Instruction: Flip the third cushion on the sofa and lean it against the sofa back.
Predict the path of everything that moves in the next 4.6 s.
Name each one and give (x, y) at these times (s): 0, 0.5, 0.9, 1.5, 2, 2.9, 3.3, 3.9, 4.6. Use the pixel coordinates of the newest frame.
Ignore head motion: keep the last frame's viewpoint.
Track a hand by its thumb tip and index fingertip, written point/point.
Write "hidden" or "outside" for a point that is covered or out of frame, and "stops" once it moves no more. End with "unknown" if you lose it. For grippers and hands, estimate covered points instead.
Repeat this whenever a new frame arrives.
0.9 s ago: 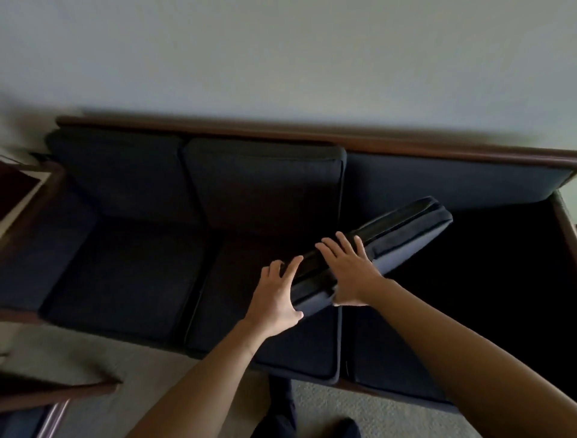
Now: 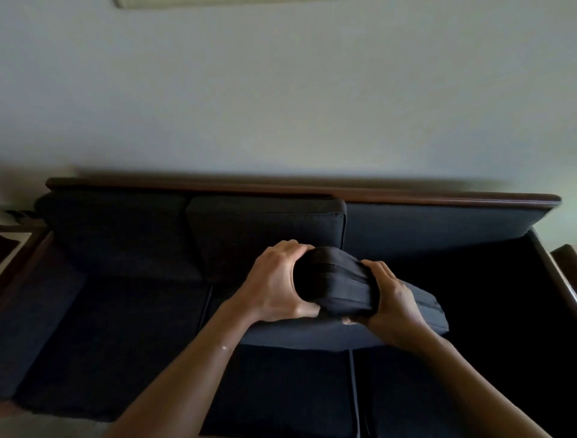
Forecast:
dark grey sofa back cushion: (338, 307) (335, 311) (356, 318) (359, 318) (293, 314) (327, 313) (348, 308) (431, 266) (431, 261)
left hand: (320, 307)/(315, 254) (344, 327)/(345, 258) (315, 334)/(308, 267) (337, 329)/(337, 252) (383, 314)/(367, 257) (256, 275)/(242, 266) (282, 265)/(268, 257) (401, 230)/(384, 223) (412, 213)/(391, 209)
right hand: (341, 322)/(356, 264) (392, 328)/(416, 259) (363, 340)/(373, 271) (382, 343)/(402, 286) (391, 295)/(386, 278) (411, 287)/(409, 275) (451, 283)/(446, 269) outside/(571, 215) (545, 216)/(541, 215)

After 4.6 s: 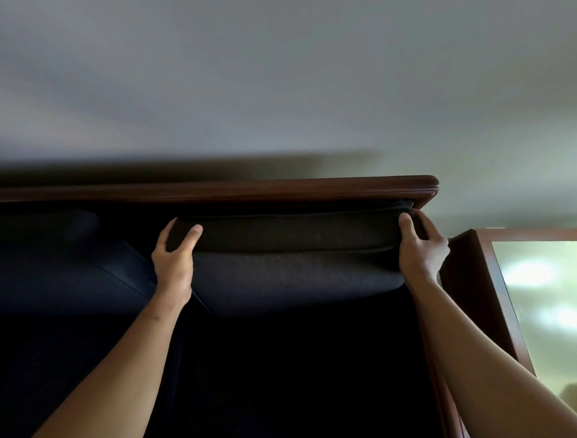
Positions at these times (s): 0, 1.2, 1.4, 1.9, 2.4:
dark grey sofa back cushion: (296, 262) (313, 262) stops
left hand: (200, 224)/(179, 215) outside outside outside outside
right hand: (407, 215)/(409, 210) (30, 268)/(70, 234) outside/(30, 220) (19, 229)/(67, 213) (35, 230)/(80, 216)

